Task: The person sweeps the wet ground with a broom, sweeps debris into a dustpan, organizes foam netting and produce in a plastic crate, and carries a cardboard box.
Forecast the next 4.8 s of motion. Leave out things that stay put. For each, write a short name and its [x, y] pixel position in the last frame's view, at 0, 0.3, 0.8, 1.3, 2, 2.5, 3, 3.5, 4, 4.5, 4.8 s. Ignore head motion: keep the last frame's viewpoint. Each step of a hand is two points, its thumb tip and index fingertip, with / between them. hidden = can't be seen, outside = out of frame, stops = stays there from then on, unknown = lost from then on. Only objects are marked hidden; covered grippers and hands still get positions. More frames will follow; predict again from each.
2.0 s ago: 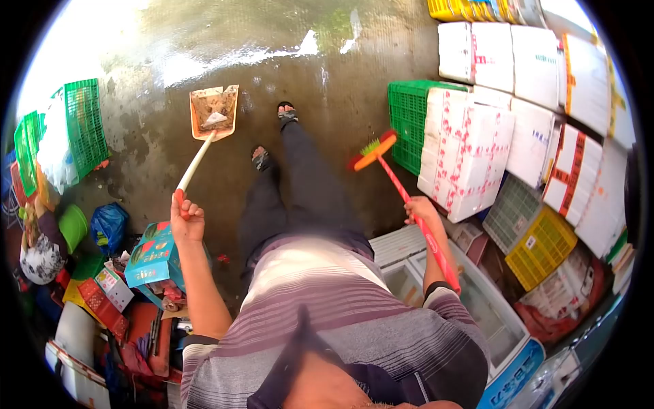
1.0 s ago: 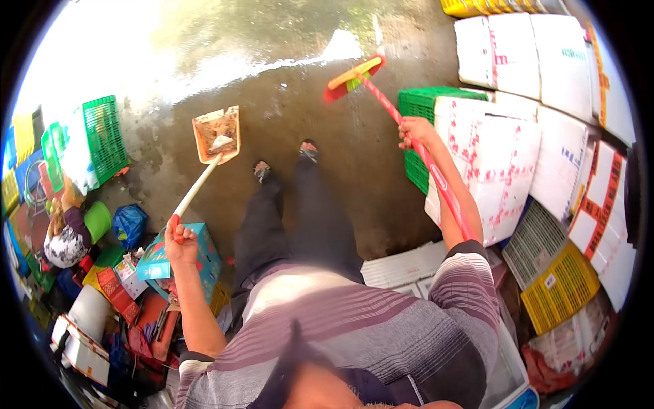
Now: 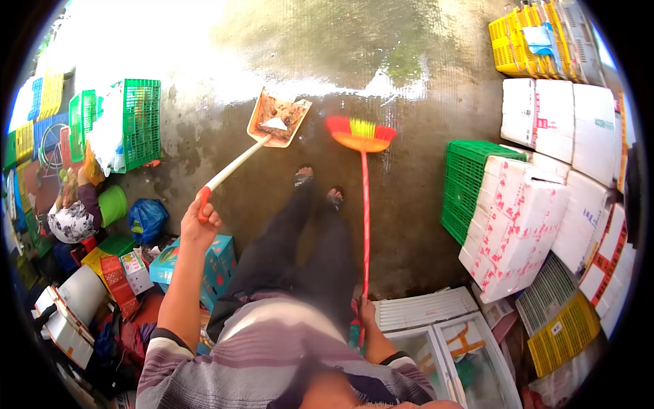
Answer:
orange dustpan with white handle: [277, 121] [275, 127] [245, 128] [227, 78] [269, 17] outside outside [202, 24] [203, 42] [189, 41] [198, 34]
red broom with orange head: [366, 210] [383, 143] [367, 152] [369, 68] [407, 111] outside [354, 22] [329, 56] outside [266, 20] outside
left hand: [198, 198]/[208, 193] [200, 195]/[209, 189] [176, 222]/[186, 214] [151, 154]/[159, 148] [176, 75]/[187, 74] [219, 24]/[233, 26] [166, 54]/[181, 48] [136, 100]/[146, 96] [143, 122]/[151, 117] [143, 135]/[151, 127] [144, 118]/[151, 113]
right hand: [362, 294]/[359, 303] [380, 203]/[380, 215] [372, 238]/[373, 245] [365, 110]/[360, 127] [392, 193]/[389, 206] [452, 25]/[449, 39] [400, 85]/[405, 101] [369, 120]/[376, 136] [351, 4]/[349, 18] [266, 68]/[275, 81] [286, 14]/[284, 27]

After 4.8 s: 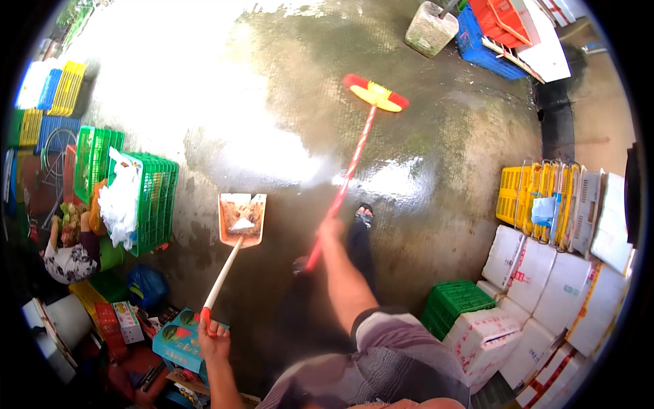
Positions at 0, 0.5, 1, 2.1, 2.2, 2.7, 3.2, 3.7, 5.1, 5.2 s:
orange dustpan with white handle: [242, 221] [308, 168] [391, 126] [438, 209] [438, 233] [418, 372] outside outside outside outside
red broom with orange head: [354, 164] [462, 169] [495, 143] [415, 290] [385, 315] [333, 384] outside outside outside outside
left hand: [201, 319]/[206, 312] [242, 255]/[250, 247] [309, 173]/[316, 173] [380, 161]/[383, 169] [396, 176]/[398, 184] [439, 350]/[433, 355] outside outside outside outside
right hand: [331, 210]/[325, 221] [449, 226]/[442, 238] [489, 164]/[482, 173] [353, 350]/[341, 353] [327, 357]/[315, 359] [259, 395]/[249, 388] [241, 404]/[236, 397] [243, 408]/[240, 407] outside outside

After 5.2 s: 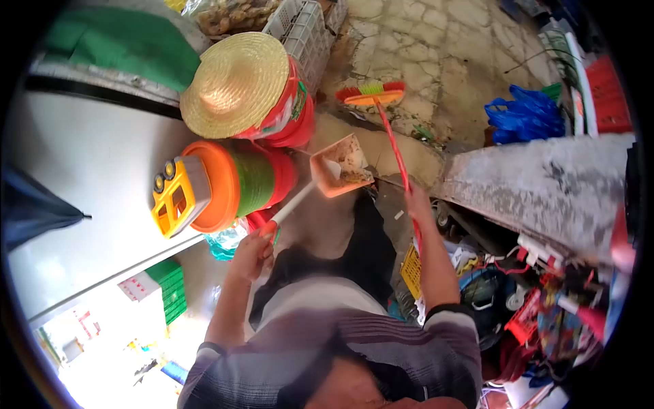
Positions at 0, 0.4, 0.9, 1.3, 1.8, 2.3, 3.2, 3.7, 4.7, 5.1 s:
orange dustpan with white handle: [339, 167] [361, 116] [350, 96] [338, 79] [356, 57] [414, 29] [411, 39] [408, 36] [402, 38] [403, 34]
red broom with orange head: [396, 151] [383, 95] [384, 73] [412, 87] [460, 101] [468, 126] [467, 97] [439, 86] [465, 95] [478, 129]
left hand: [269, 234]/[276, 229] [303, 190]/[305, 190] [299, 157]/[303, 160] [288, 135]/[293, 141] [301, 96]/[306, 101] [388, 32]/[386, 43] [421, 50]/[412, 60] [421, 52]/[412, 59] [408, 49]/[401, 57] [405, 43]/[399, 49]
right hand: [409, 191]/[408, 182] [402, 116]/[400, 113] [414, 92]/[408, 89] [443, 101]/[438, 98] [487, 127]/[484, 126] [479, 147]/[474, 148] [473, 106]/[470, 107] [443, 93]/[439, 94] [471, 107]/[465, 109] [478, 133]/[475, 135]

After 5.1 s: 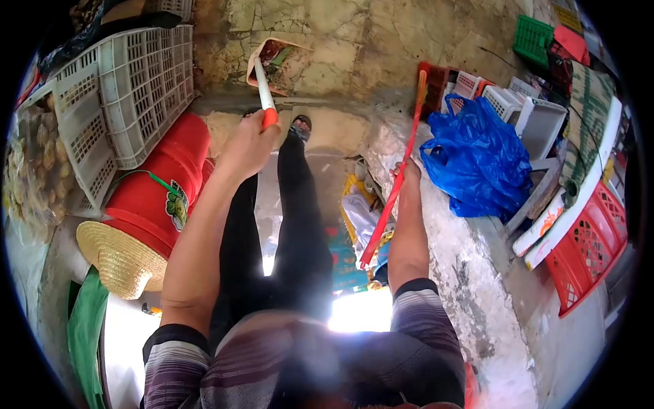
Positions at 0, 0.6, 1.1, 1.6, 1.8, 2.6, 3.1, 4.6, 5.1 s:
orange dustpan with white handle: [276, 69] [279, 68] [277, 74] [260, 79] [252, 83] [239, 107] [209, 102] [376, 279] [348, 292]
red broom with orange head: [409, 149] [399, 144] [385, 159] [330, 166] [357, 162] [328, 157] [331, 151] [325, 280] [286, 298]
left hand: [277, 122]/[270, 121] [278, 128]/[269, 125] [280, 125]/[271, 125] [275, 131]/[265, 130] [252, 134]/[252, 134] [240, 148]/[239, 147] [223, 165]/[217, 161] [316, 326]/[308, 314] [327, 304]/[322, 297]
right hand: [408, 157]/[402, 159] [395, 159]/[390, 164] [386, 190]/[377, 186] [352, 217]/[344, 219] [366, 210]/[359, 214] [348, 211]/[341, 217] [357, 188]/[353, 195] [307, 313]/[307, 305] [272, 312]/[271, 307]

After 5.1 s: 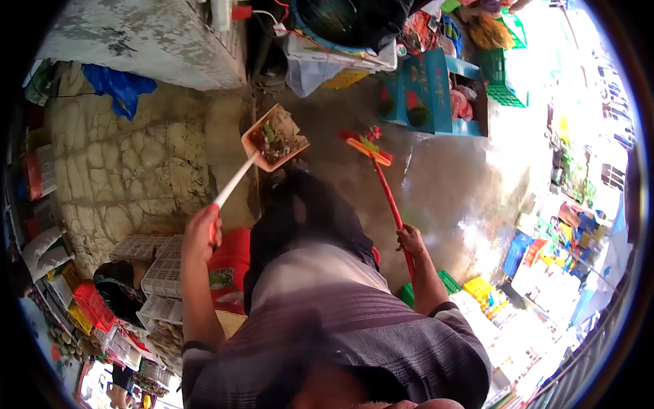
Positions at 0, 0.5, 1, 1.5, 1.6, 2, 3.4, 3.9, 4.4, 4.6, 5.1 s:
orange dustpan with white handle: [274, 139] [346, 132] [359, 129] [352, 128] [349, 129] [347, 137] [513, 192] [544, 157] [576, 130] [587, 125] [553, 95]
red broom with orange head: [390, 199] [425, 196] [397, 186] [389, 187] [385, 190] [403, 196] [464, 239] [498, 218] [522, 195] [531, 186] [537, 173]
left hand: [214, 206]/[219, 206] [322, 157]/[320, 163] [345, 143]/[342, 150] [344, 147]/[341, 154] [336, 150]/[334, 157] [320, 162]/[320, 169] [502, 185]/[499, 188] [538, 155]/[535, 158] [570, 126]/[567, 126] [580, 127]/[576, 125] [536, 129]/[538, 120]
right hand: [399, 230]/[398, 226] [421, 211]/[420, 211] [408, 230]/[408, 219] [398, 225]/[398, 213] [398, 230]/[398, 218] [405, 234]/[405, 225] [455, 258]/[453, 259] [494, 235]/[492, 236] [519, 210]/[517, 210] [528, 199]/[527, 199] [537, 188]/[535, 188]

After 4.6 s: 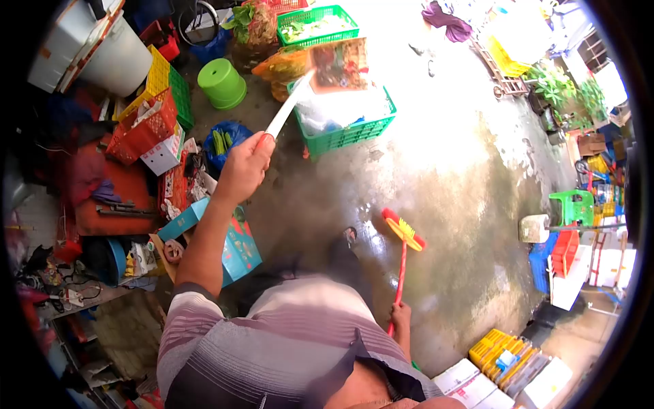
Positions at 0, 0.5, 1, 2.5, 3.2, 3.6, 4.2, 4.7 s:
orange dustpan with white handle: [338, 69] [346, 77] [328, 72] [328, 51] [328, 44] [317, 36] [320, 26] [431, 30]
red broom with orange head: [402, 274] [419, 236] [400, 225] [389, 128] [387, 128] [385, 131] [385, 149] [451, 139]
left hand: [271, 144]/[273, 145] [329, 189]/[327, 166] [336, 173]/[332, 172] [345, 122]/[340, 131] [335, 133]/[329, 141] [324, 140]/[320, 143] [328, 128]/[325, 134] [417, 102]/[413, 105]
right hand: [394, 304]/[392, 305] [419, 269]/[416, 270] [416, 259]/[415, 262] [394, 180]/[397, 170] [394, 186]/[401, 175] [392, 184]/[397, 174] [396, 209]/[397, 201] [457, 184]/[456, 179]

